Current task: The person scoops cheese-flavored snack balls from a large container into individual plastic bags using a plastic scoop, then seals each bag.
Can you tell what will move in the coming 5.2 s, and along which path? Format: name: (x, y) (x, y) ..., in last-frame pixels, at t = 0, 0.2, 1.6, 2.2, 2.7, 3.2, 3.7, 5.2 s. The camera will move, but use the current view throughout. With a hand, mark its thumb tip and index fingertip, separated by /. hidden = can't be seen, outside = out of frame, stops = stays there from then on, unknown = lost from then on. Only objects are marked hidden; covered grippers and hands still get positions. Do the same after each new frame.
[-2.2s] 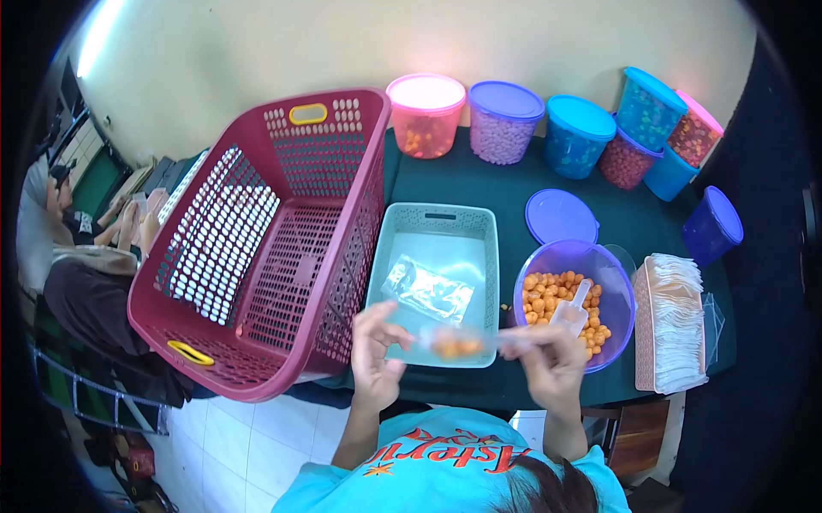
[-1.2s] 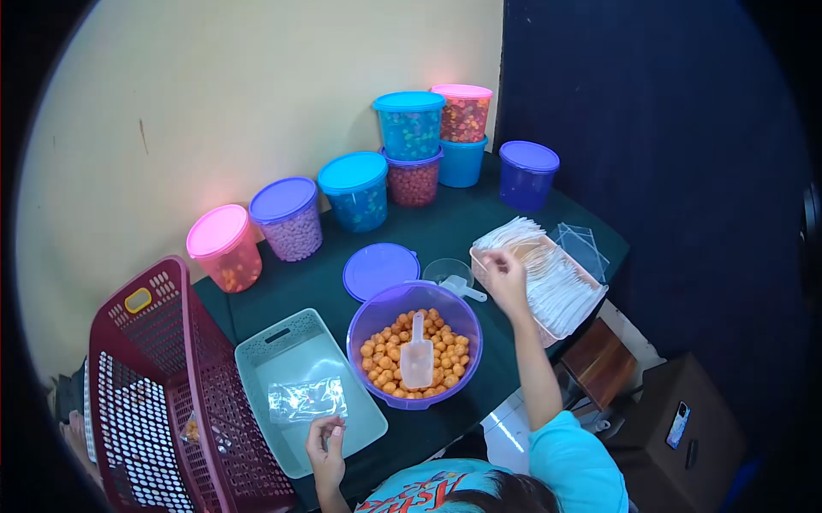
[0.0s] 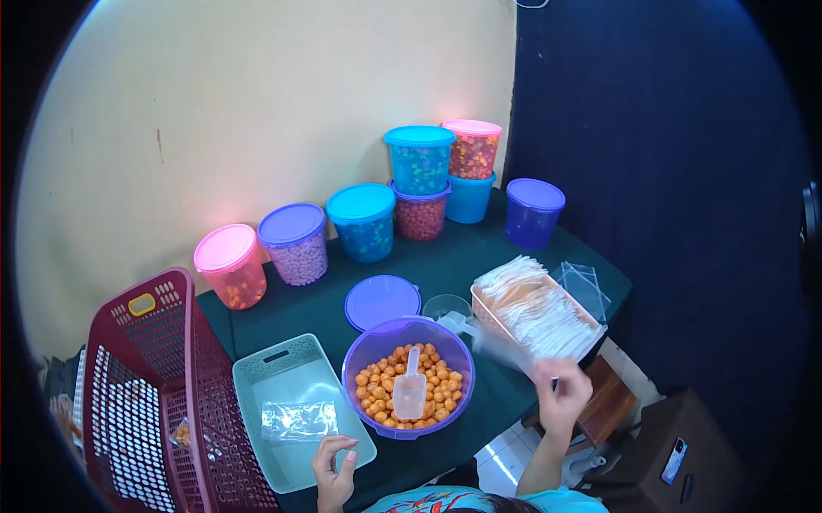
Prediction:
clear zip bag for cheese balls: (503, 349) (432, 442) (326, 474) (339, 474) (339, 463) (336, 465) (334, 473) (319, 446)
translucent plastic scoop: (410, 390) (410, 390) (410, 390) (410, 390) (410, 390) (410, 390) (410, 390) (403, 363)
left hand: (354, 453)/(353, 444) (343, 471)/(332, 442) (294, 464)/(336, 433) (302, 454)/(340, 437) (322, 457)/(332, 439) (328, 494)/(340, 427) (346, 502)/(346, 437) (351, 476)/(294, 419)
right hand: (531, 372)/(537, 368) (481, 439)/(485, 436) (339, 456)/(321, 445) (348, 452)/(337, 450) (344, 455)/(340, 449) (359, 463)/(353, 458) (362, 470)/(358, 465) (430, 354)/(418, 350)

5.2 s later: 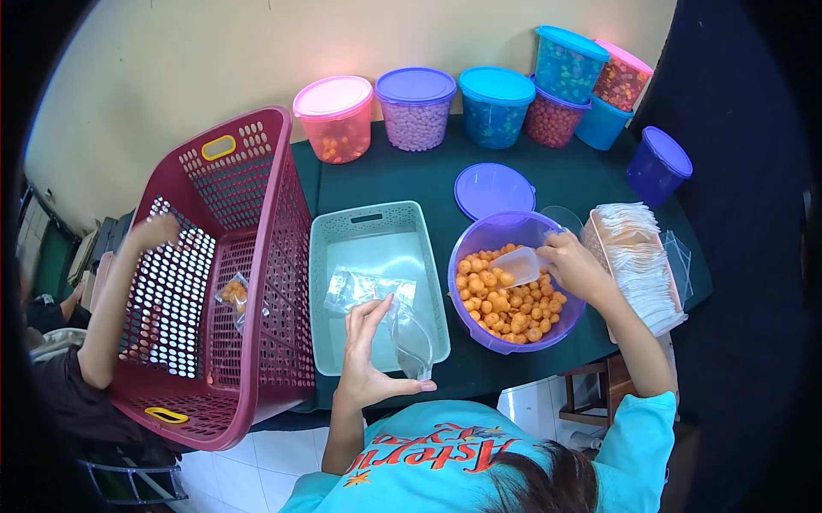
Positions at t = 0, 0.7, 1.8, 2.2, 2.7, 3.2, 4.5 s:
clear zip bag for cheese balls: (411, 341) (421, 340) (437, 319) (443, 329) (447, 316) (411, 322) (419, 339)
translucent plastic scoop: (520, 265) (500, 284) (516, 259) (494, 289) (494, 276) (531, 244) (493, 285)
left hand: (433, 385)/(392, 300) (434, 371)/(401, 307) (460, 346)/(426, 281) (475, 333)/(449, 276) (483, 331)/(448, 264) (413, 347)/(403, 269) (367, 305)/(414, 294)
right hand: (552, 266)/(541, 257) (528, 289)/(519, 274) (557, 256)/(541, 239) (533, 261)/(523, 250) (537, 248)/(524, 237) (563, 237)/(555, 231) (524, 285)/(514, 269)

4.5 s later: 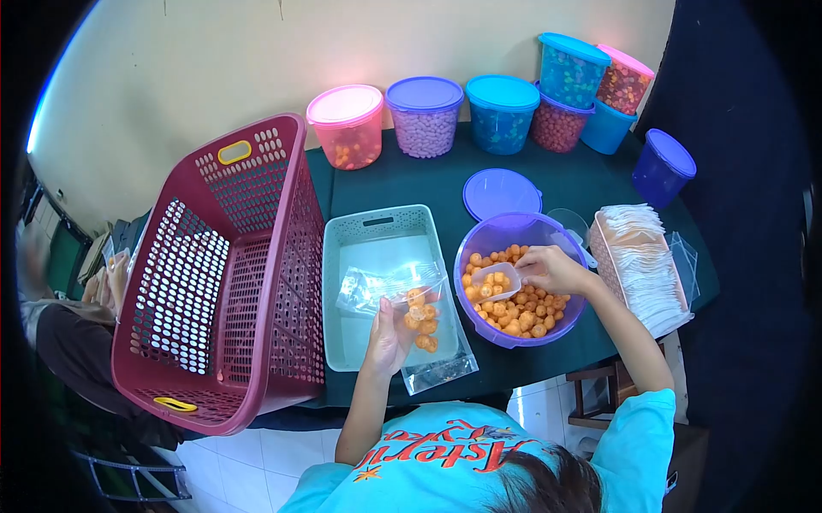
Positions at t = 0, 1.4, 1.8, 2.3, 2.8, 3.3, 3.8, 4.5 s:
clear zip bag for cheese balls: (426, 331) (439, 372) (445, 364) (461, 349) (457, 350) (456, 343) stops
translucent plastic scoop: (498, 281) (481, 276) (485, 272) (492, 269) (487, 280) (512, 266) (513, 274) (533, 256)
left hand: (377, 297)/(423, 289) (405, 308)/(470, 333) (439, 295)/(477, 305) (473, 325)/(486, 309) (476, 326)/(481, 310) (483, 309)/(489, 298) (489, 315)/(491, 303) (473, 316)/(477, 300)
right hand: (529, 282)/(519, 267) (520, 258)/(499, 246) (518, 252)/(497, 244) (527, 239)/(498, 236) (520, 241)/(496, 240) (548, 253)/(532, 240) (548, 261)/(532, 248) (566, 258)/(555, 237)

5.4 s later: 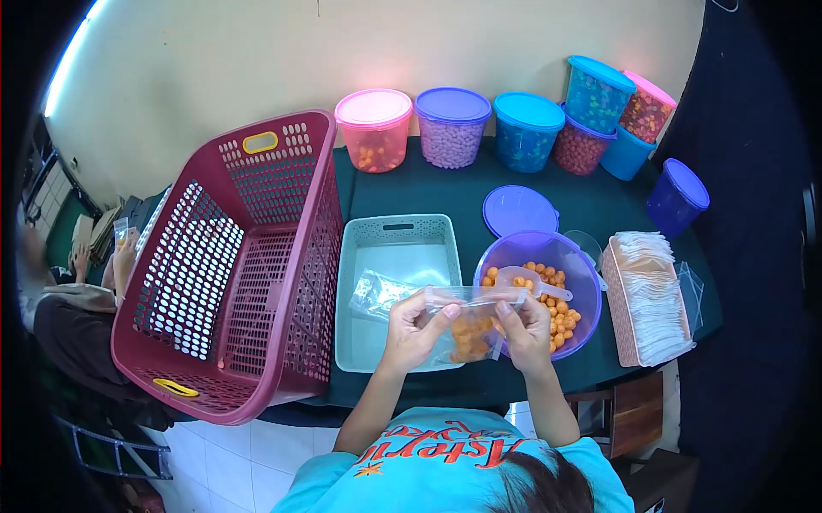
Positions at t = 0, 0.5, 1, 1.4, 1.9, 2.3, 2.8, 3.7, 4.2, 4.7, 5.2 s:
clear zip bag for cheese balls: (470, 326) (459, 332) (455, 328) (444, 353) (427, 359) (201, 253) hidden hidden hidden (371, 240) (371, 240)
empty clear zip bag: hidden hidden hidden hidden hidden hidden hidden (672, 268) (631, 293) (576, 289) (575, 282)
left hand: (455, 310)/(458, 305) (455, 319)/(458, 310) (455, 322)/(459, 314) (420, 325)/(428, 321) (398, 333)/(404, 312) (381, 334)/(367, 310) (418, 320)/(423, 338) (472, 289)/(476, 304) (514, 283)/(516, 281) (537, 295)/(533, 282) (517, 280)/(528, 269)
right hand: (501, 306)/(486, 297) (472, 317)/(469, 305) (464, 319)/(465, 313) (478, 330)/(484, 330) (471, 328)/(465, 329) (270, 318)/(253, 258) (618, 286)/(619, 281) (693, 273)/(689, 272) (691, 270)/(682, 272) (627, 281)/(610, 277) (617, 280)/(607, 278)

